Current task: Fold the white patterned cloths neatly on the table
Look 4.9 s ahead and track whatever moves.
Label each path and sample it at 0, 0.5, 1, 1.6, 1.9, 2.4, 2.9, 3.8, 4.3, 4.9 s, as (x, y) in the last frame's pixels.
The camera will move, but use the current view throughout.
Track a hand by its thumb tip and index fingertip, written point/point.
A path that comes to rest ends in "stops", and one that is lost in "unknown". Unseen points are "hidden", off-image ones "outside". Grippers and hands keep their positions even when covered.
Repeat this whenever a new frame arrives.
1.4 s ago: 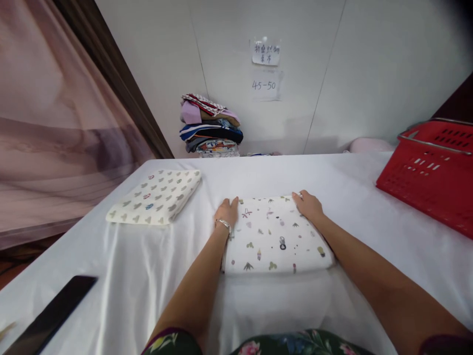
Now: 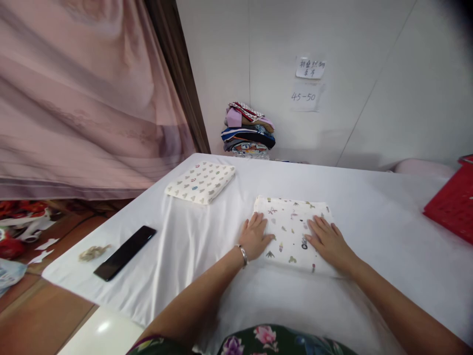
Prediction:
folded white cloth with small cartoon prints: (292, 232) (292, 232) (292, 232) (292, 232) (292, 232) (292, 232) (296, 234) (298, 237) (303, 232) (286, 219)
left hand: (272, 236)/(269, 222) (259, 202)/(260, 198) (259, 196)/(261, 196) (258, 194)/(260, 194) (274, 216)/(273, 205) (256, 223)/(255, 220) (259, 240)/(251, 225) (261, 235)/(252, 223) (263, 198)/(256, 192) (261, 188)/(254, 177)
right hand: (307, 239)/(306, 223) (300, 251)/(296, 232) unknown

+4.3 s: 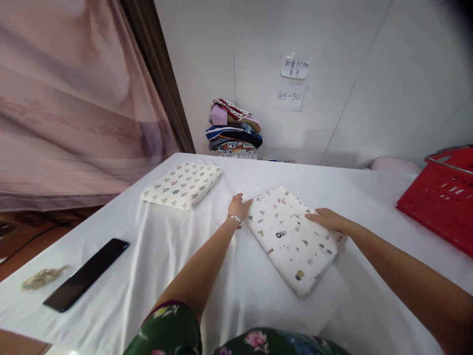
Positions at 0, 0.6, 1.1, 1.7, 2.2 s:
folded white cloth with small cartoon prints: (291, 234) (274, 221) (276, 219) (280, 225) (282, 224)
left hand: (251, 200)/(243, 194) (248, 190)/(240, 178) (281, 236)/(282, 230) (312, 239)/(304, 241) (308, 234)/(303, 239)
right hand: (307, 214)/(311, 219) (302, 222)/(306, 228) (312, 225)/(313, 232) (316, 241)/(318, 247) (313, 240)/(312, 241)

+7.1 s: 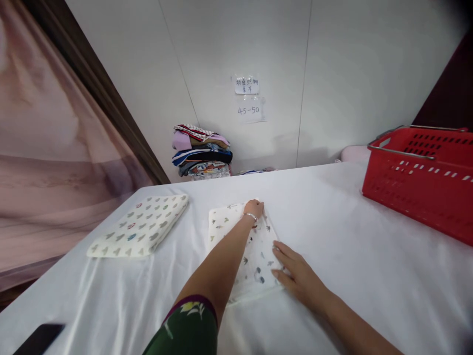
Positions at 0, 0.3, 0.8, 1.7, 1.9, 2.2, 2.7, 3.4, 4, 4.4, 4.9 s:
left hand: (262, 204)/(262, 209) (261, 206)/(261, 205) (262, 204)/(260, 200) (273, 251)/(270, 233) (281, 261)/(274, 236) stops
right hand: (277, 272)/(272, 249) (278, 273)/(272, 249) (277, 274)/(270, 251) (277, 276)/(269, 256) (282, 255)/(275, 245) (250, 240)/(245, 225) (245, 216)/(251, 204) (246, 215)/(252, 205) (245, 215)/(253, 204) (246, 215)/(253, 204) (242, 235)/(251, 216)

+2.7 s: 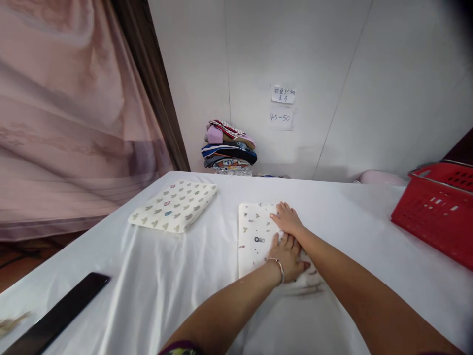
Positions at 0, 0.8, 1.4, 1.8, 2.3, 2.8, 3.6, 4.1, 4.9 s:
right hand: (272, 215)/(277, 206) (273, 215)/(278, 206) (273, 215)/(278, 206) (273, 215)/(278, 206) (272, 232)/(279, 216) (279, 234)/(285, 220) (285, 253)/(289, 235) (286, 254)/(292, 238) (255, 225)/(264, 209)

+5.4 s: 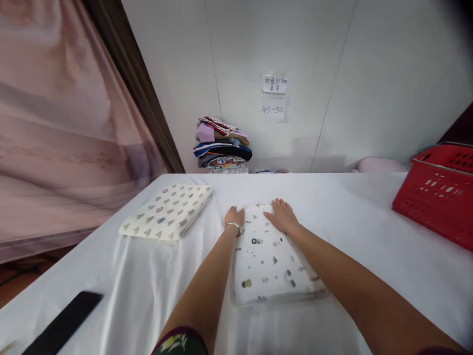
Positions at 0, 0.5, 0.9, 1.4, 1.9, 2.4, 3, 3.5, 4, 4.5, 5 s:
left hand: (243, 211)/(237, 210) (245, 202)/(238, 203) (243, 205)/(239, 204) (269, 226)/(260, 213) (268, 225)/(259, 212) (286, 263)/(274, 238) (286, 258)/(279, 243) (309, 244)/(301, 245) (304, 242)/(302, 245) (305, 242)/(305, 246) (307, 246)/(305, 239)
right hand: (266, 213)/(274, 202) (266, 213)/(274, 203) (268, 213)/(274, 203) (269, 212)/(275, 202) (273, 237)/(280, 219) (275, 246)/(279, 226) (302, 257)/(298, 240) (314, 250)/(311, 254) (315, 253)/(309, 254) (314, 256)/(310, 257) (316, 265)/(312, 261)

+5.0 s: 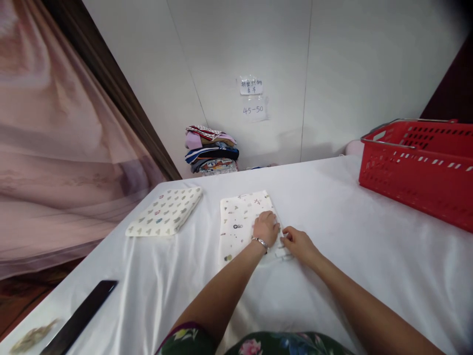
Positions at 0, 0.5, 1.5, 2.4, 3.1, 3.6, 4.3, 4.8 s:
folded white cloth with small cartoon prints: (251, 226) (251, 226) (251, 226) (250, 228) (290, 245) (252, 243) (257, 245) (257, 245)
left hand: (277, 225)/(277, 219) (280, 232)/(281, 225) (299, 260)/(287, 229) (281, 261)/(284, 245) (254, 256)/(254, 224) (219, 242)/(220, 233) (216, 241)/(215, 237) (214, 241)/(217, 235)
right hand: (283, 238)/(281, 236) (285, 240)/(283, 241) (252, 205)/(252, 199) (265, 201)/(266, 198) (311, 173)/(314, 174) unknown

